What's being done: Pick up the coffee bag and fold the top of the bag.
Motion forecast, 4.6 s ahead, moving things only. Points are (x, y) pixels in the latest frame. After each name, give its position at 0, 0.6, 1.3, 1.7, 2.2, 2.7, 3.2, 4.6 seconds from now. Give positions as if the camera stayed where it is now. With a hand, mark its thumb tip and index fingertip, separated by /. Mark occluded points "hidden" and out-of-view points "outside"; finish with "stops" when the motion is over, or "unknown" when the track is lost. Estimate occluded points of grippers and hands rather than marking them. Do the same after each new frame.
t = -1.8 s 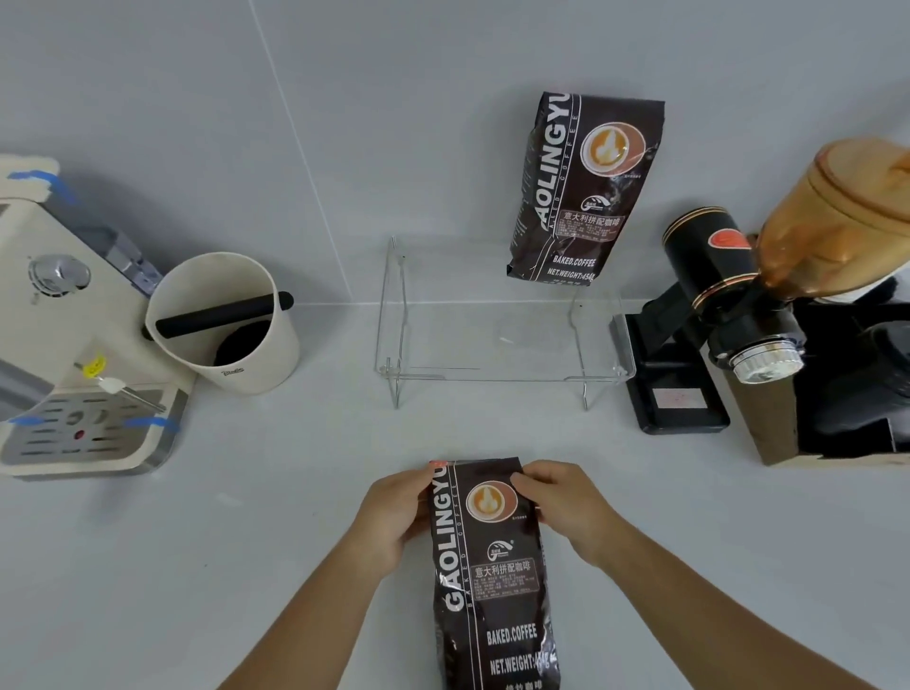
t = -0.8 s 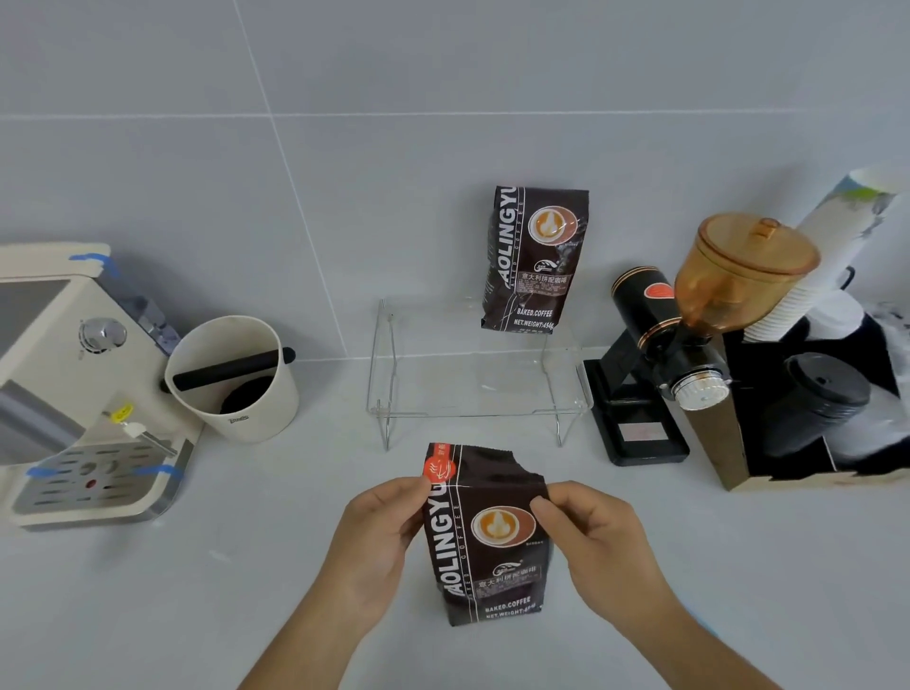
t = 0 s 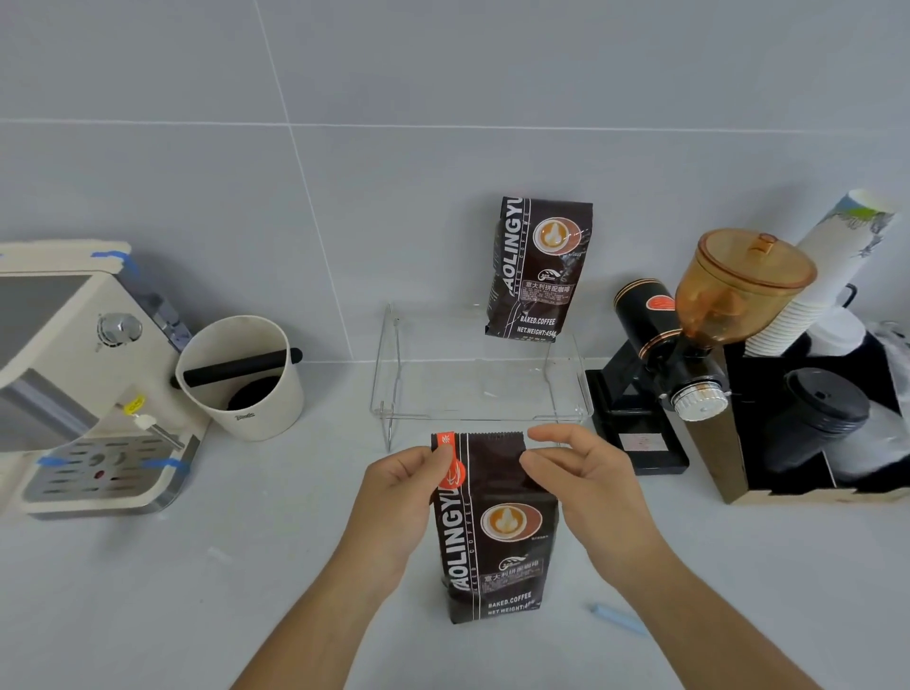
dark brown coffee bag: (495, 531) (494, 540) (494, 556) (495, 558) (495, 561) (497, 564) (496, 566) (505, 564)
left hand: (451, 445)/(471, 471) (453, 472)/(448, 438) (458, 486)/(454, 492) (460, 486)/(464, 471) (468, 514)/(475, 488) (467, 530)/(473, 491) (468, 532)/(476, 496) (450, 517)/(468, 514)
right hand: (522, 457)/(524, 437) (516, 473)/(508, 449) (515, 484)/(509, 493) (511, 479)/(503, 474) (504, 479)/(493, 488) (508, 527)/(498, 489) (508, 542)/(495, 500) (657, 595)/(652, 561)

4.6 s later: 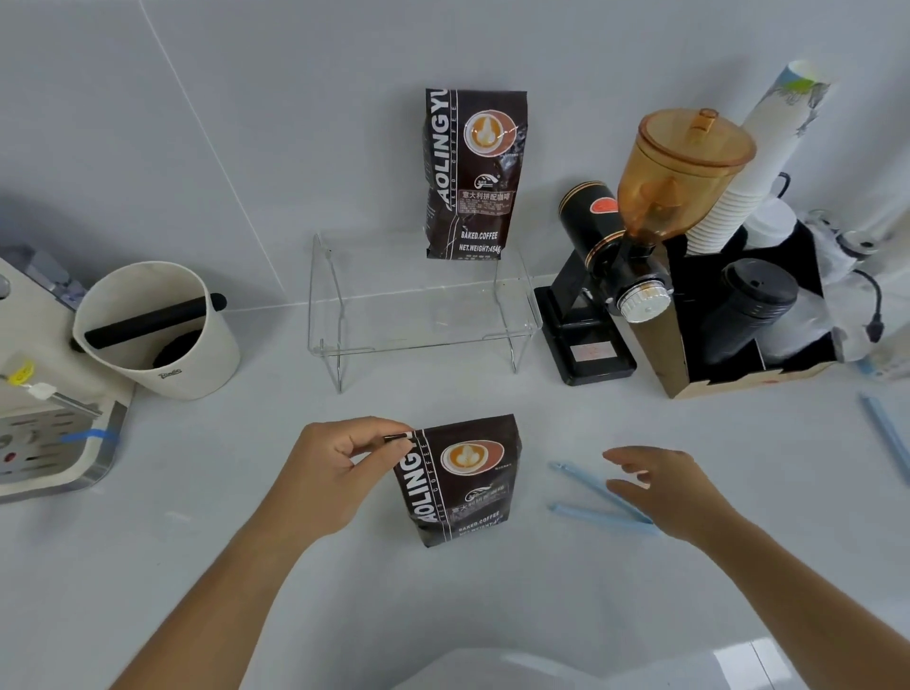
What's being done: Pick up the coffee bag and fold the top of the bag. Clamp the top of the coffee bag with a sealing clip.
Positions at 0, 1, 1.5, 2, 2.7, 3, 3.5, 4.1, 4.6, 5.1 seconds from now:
light blue sealing clip: (603, 504) (600, 483) (558, 409) (498, 410) (441, 425) (442, 434) (434, 435) (420, 434) (422, 436) (415, 433)
left hand: (401, 444)/(418, 438) (400, 443)/(413, 434) (401, 430)/(421, 423) (401, 427)/(420, 418) (403, 433)/(414, 406) (401, 432)/(410, 422) (402, 438)/(397, 429) (405, 437)/(392, 430) (402, 438)/(393, 431) (385, 455)/(390, 413)
right hand: (610, 487)/(604, 458) (610, 495)/(609, 495) (580, 427)/(585, 413) (550, 393)/(535, 391) (498, 385)/(482, 386) (524, 378)/(488, 384) (515, 424)/(504, 398) (508, 423)/(501, 399) (505, 429)/(492, 402) (501, 431)/(491, 408)

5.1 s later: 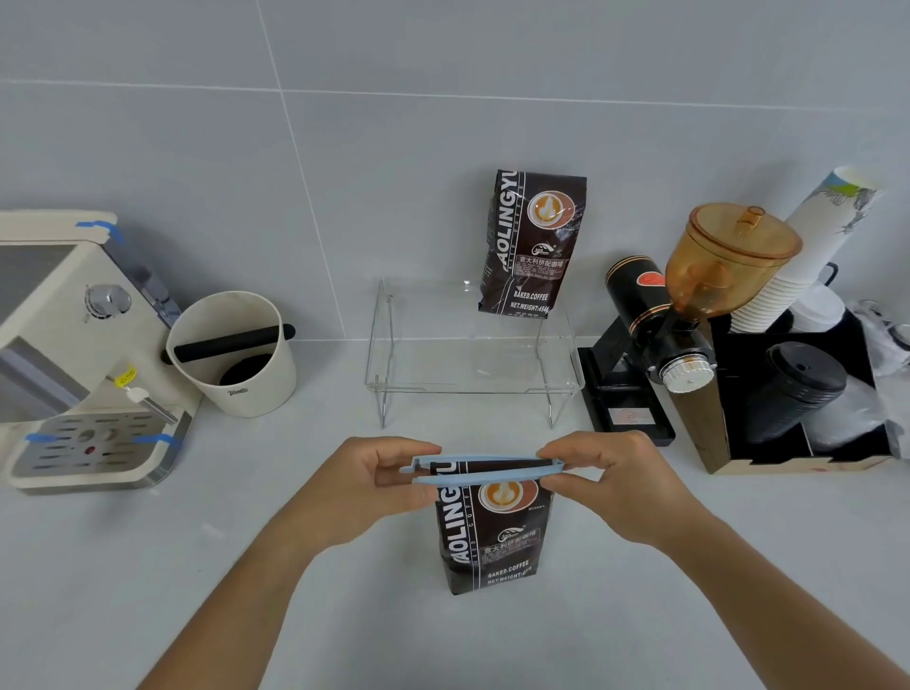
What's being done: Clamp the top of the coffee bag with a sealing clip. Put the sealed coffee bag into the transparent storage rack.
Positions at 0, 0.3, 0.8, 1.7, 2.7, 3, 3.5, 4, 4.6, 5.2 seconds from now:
dark brown coffee bag: (492, 525) (492, 527) (493, 531) (499, 534) (497, 510) (497, 509) (494, 469) (476, 371) (446, 250) (422, 243)
light blue sealing clip: (486, 469) (485, 472) (486, 474) (500, 480) (492, 444) (491, 444) (488, 388) (467, 273) (435, 148) (411, 173)
left hand: (433, 490)/(442, 451) (434, 483)/(453, 465) (428, 482)/(446, 471) (463, 479)/(469, 469) (461, 527)/(459, 463) (463, 542)/(469, 499) (457, 494)/(468, 466) (433, 398)/(444, 370) (408, 268)/(419, 249) (392, 260)/(400, 242)
right hand: (544, 482)/(536, 459) (544, 484)/(537, 463) (541, 480)/(536, 459) (545, 493)/(542, 472) (516, 523)/(516, 468) (524, 518)/(524, 478) (525, 476)/(520, 450) (510, 370)/(502, 355) (480, 252)/(468, 234) (453, 253)/(439, 230)

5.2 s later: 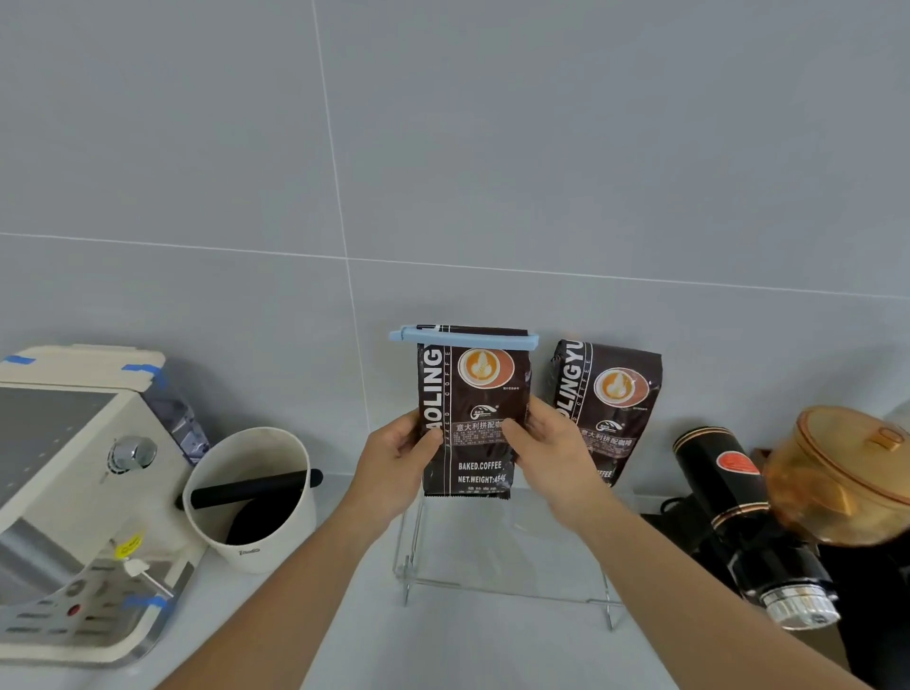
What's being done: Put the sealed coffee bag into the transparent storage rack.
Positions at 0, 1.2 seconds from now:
left hand: (437, 429)/(448, 410) (445, 461)/(449, 424)
right hand: (505, 425)/(492, 400) (502, 465)/(507, 411)

